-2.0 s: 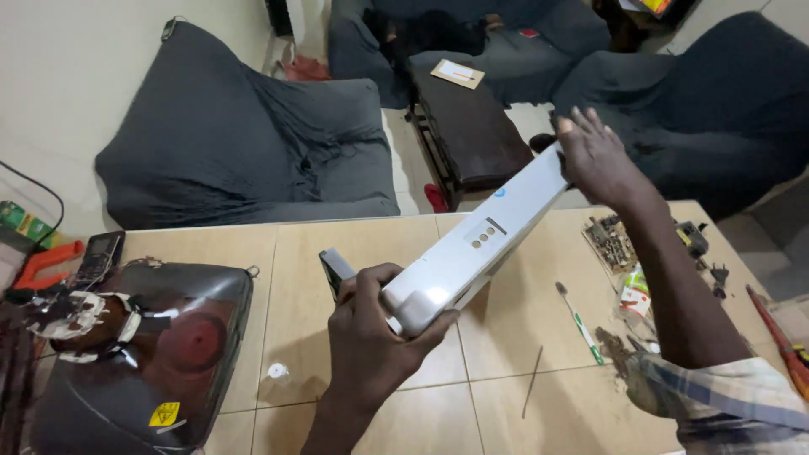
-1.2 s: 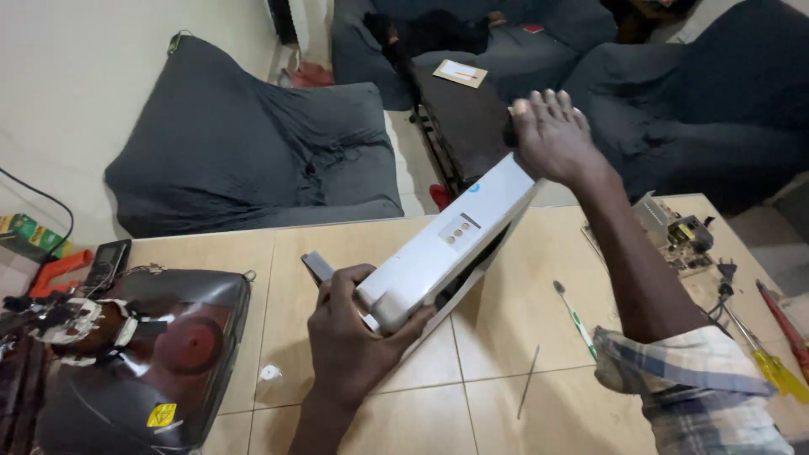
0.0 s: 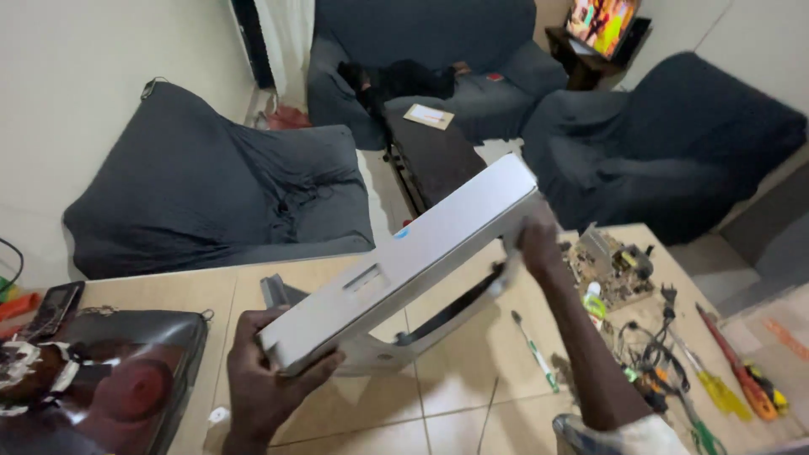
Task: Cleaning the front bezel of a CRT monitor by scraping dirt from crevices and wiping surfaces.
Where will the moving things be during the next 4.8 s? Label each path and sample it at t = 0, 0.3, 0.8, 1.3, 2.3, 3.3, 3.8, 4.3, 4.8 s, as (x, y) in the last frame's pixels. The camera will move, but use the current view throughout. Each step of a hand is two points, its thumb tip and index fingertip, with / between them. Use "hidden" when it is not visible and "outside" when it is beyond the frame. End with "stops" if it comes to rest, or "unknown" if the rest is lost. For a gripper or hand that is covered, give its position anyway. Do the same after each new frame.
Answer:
silver CRT monitor front bezel: (404, 284) (453, 277) (462, 273) (447, 281) (412, 312) (438, 278) (445, 281) (466, 279) (458, 275)
small black cloth: hidden hidden hidden (303, 361) hidden (395, 279) (385, 321) (421, 297) (418, 300)
thin metal scraping rod: (488, 415) (488, 415) (488, 415) (488, 415) (488, 415) (488, 415) (494, 406) stops
left hand: (338, 356)/(288, 318) (359, 367)/(330, 317) (385, 381)/(353, 319) (379, 376)/(358, 345) (380, 380)/(365, 356) (365, 393)/(356, 366) (387, 362)/(369, 319) (427, 361)/(429, 321) (421, 311)/(417, 270)
right hand: (536, 216)/(524, 225) (454, 215)/(476, 245) (376, 282)/(404, 294) (325, 384)/(304, 333) (483, 212)/(471, 192) (351, 333)/(338, 294) (458, 327)/(446, 302) (496, 409)/(499, 418) (488, 401)/(496, 396)

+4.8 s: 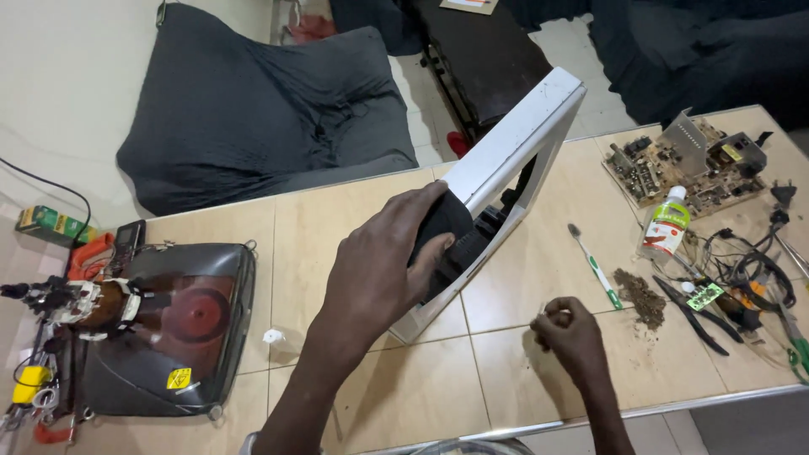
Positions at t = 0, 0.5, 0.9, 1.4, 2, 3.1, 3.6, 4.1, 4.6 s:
small black cloth: (444, 224) (442, 216) (449, 216) (441, 220) (438, 223) (406, 228) stops
thin metal scraping rod: (544, 321) (564, 246) (549, 222) (508, 238) (492, 284) (522, 209) (481, 189) (480, 186) (450, 203)
left hand: (447, 236)/(441, 187) (454, 235)/(432, 183) (460, 238)/(433, 182) (454, 257)/(431, 182) (440, 254)/(442, 184) (430, 230)/(424, 192) (428, 229)/(422, 189) stops
right hand: (536, 322)/(545, 316) (555, 238)/(571, 245) (524, 211)/(553, 222) (487, 237)/(514, 253) (467, 270)/(469, 292) (551, 204)/(544, 207) (518, 184)/(509, 193) (509, 179)/(503, 180) (477, 200)/(472, 200)

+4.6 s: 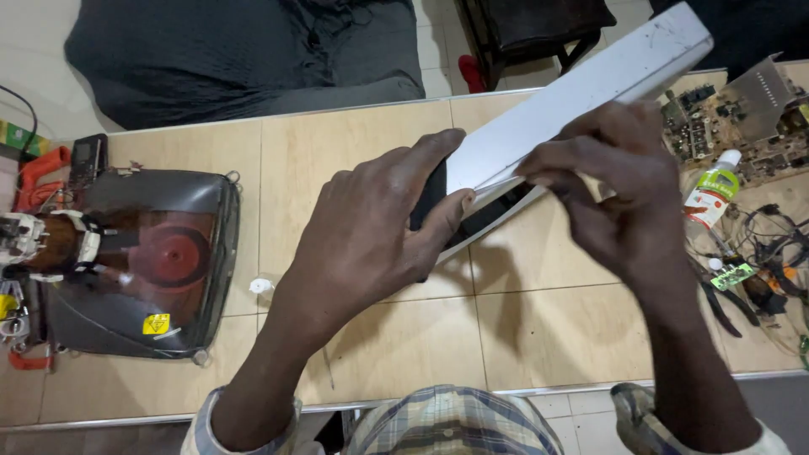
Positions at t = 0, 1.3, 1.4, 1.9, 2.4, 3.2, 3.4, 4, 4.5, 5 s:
silver CRT monitor front bezel: (546, 136) (526, 150) (521, 148) (534, 155) (479, 177) (495, 182) (488, 175) (481, 165) (487, 169) (489, 174)
small black cloth: (431, 196) (409, 242) (404, 242) (379, 242) (265, 284) (279, 290) stops
thin metal scraping rod: (508, 181) (461, 203) (450, 209) (445, 218) (440, 226) (549, 151) (482, 187) (413, 231) (375, 254) (420, 235)
left hand: (465, 199)/(459, 136) (397, 184)/(451, 136) (395, 181)/(448, 133) (391, 176)/(450, 138) (242, 285)/(274, 257) (381, 271)/(357, 215) (381, 272)/(357, 217) (386, 273)/(355, 221) (385, 268)/(355, 215) (390, 264)/(360, 215)
right hand: (528, 167)/(521, 166) (498, 182)/(489, 187) (476, 191)/(464, 201) (415, 239)/(393, 247) (451, 223)/(455, 211) (542, 143)/(568, 135) (480, 182)/(502, 173) (437, 221)/(433, 231) (393, 236)/(392, 242) (427, 222)/(436, 224)

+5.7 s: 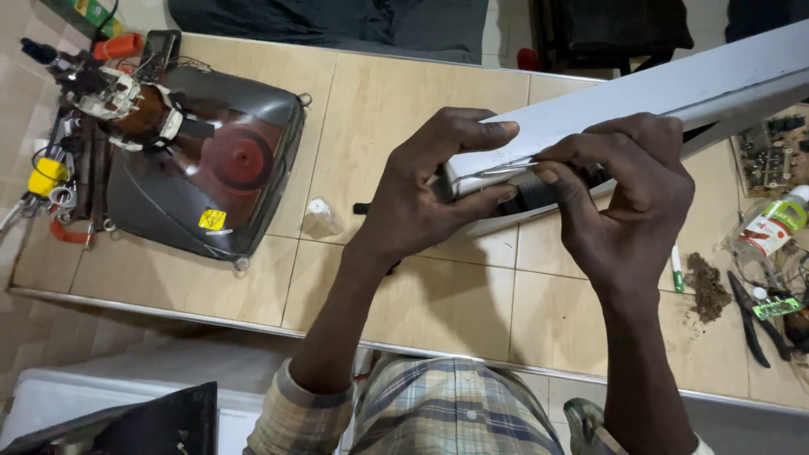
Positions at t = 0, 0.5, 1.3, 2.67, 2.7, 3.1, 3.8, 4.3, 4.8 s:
silver CRT monitor front bezel: (632, 120) (623, 118) (614, 117) (638, 124) (640, 122) (640, 129) (605, 139) (607, 143) (619, 155)
thin metal scraping rod: (525, 166) (526, 163) (525, 164) (543, 162) (545, 163) (600, 148) (574, 157) (498, 200) (589, 243)
left hand: (510, 193)/(510, 131) (510, 189)/(510, 130) (512, 189)/(509, 128) (485, 165)/(511, 130) (485, 163)/(511, 130) (480, 160)/(509, 129) (454, 137)/(501, 125) (447, 137)/(499, 131) (447, 139)/(502, 133)
right hand: (537, 152)/(548, 158) (534, 151)/(548, 153) (533, 152)/(548, 156) (551, 157)/(569, 172) (555, 159)/(574, 173) (606, 139)/(635, 155) (578, 147)/(616, 169) (511, 193)/(516, 208) (600, 250)/(596, 244)

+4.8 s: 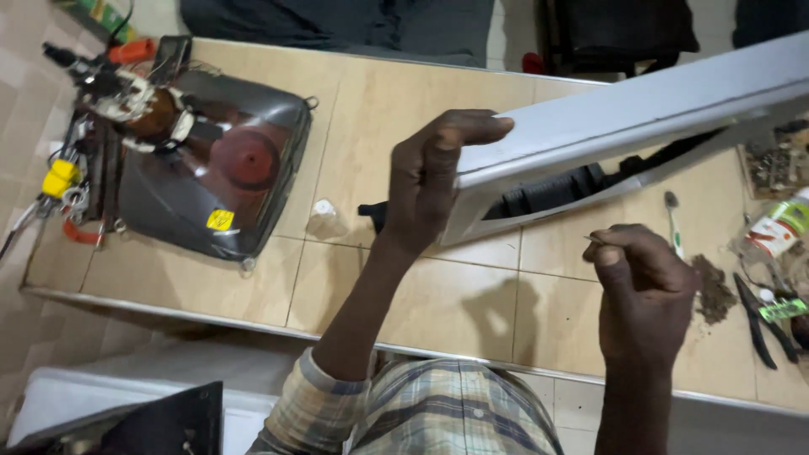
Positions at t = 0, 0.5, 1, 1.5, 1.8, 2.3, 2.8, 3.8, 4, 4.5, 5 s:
silver CRT monitor front bezel: (619, 149) (660, 155) (613, 158) (560, 170) (560, 167) (597, 162) (609, 158) (603, 168) (607, 166) (620, 174) (649, 199)
thin metal scraping rod: (592, 239) (605, 232) (594, 284) (494, 294) (480, 291) (474, 269) (502, 294) (499, 273) (499, 271) (510, 303) (712, 316)
left hand: (450, 133)/(504, 128) (442, 129)/(498, 84) (446, 78)/(440, 126) (382, 102)/(482, 116) (371, 121)/(466, 125) (410, 166)/(465, 178) (412, 168)/(468, 173) (415, 166)/(459, 164) (420, 167)/(465, 166) (428, 175)/(482, 183) (468, 184)/(501, 211)
right hand: (603, 245)/(599, 240) (620, 262)/(605, 252) (623, 314)/(611, 309) (518, 323)/(508, 310) (506, 318)/(491, 305) (500, 298)/(479, 286) (533, 320)/(508, 307) (527, 302)/(511, 287) (519, 298)/(512, 281) (542, 339)/(520, 313) (720, 415)/(732, 307)

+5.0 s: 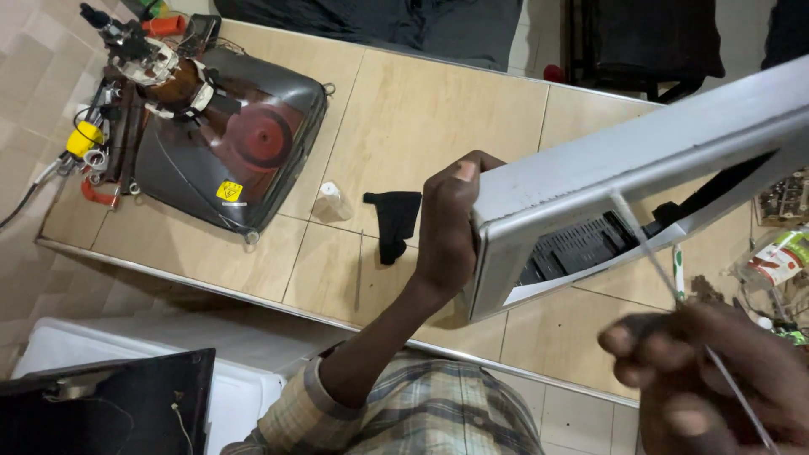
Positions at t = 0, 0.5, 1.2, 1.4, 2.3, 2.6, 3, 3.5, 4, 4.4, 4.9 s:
silver CRT monitor front bezel: (638, 196) (658, 207) (624, 212) (625, 211) (624, 218) (624, 220) (637, 213) (680, 207) (677, 201) (637, 206) (640, 205)
thin metal scraping rod: (689, 316) (613, 248) (622, 258) (620, 267) (606, 284) (590, 352) (572, 361) (614, 359) (588, 361) (566, 356) (565, 354)
left hand: (465, 168)/(496, 200) (500, 192)/(531, 214) (497, 197)/(531, 216) (497, 198)/(531, 216) (496, 197)/(531, 217) (498, 195)/(530, 217) (501, 195)/(532, 215) (499, 196)/(536, 213) (495, 196)/(526, 212) stops
right hand: (685, 411)/(709, 309) (647, 232)/(610, 231) (596, 219)/(623, 266) (571, 237)/(605, 265) (560, 259)/(604, 266) (521, 308)/(551, 334) (551, 337)/(584, 359) (578, 311)/(586, 373) (534, 296)/(560, 331) (520, 300)/(550, 340) (528, 274)/(538, 338)

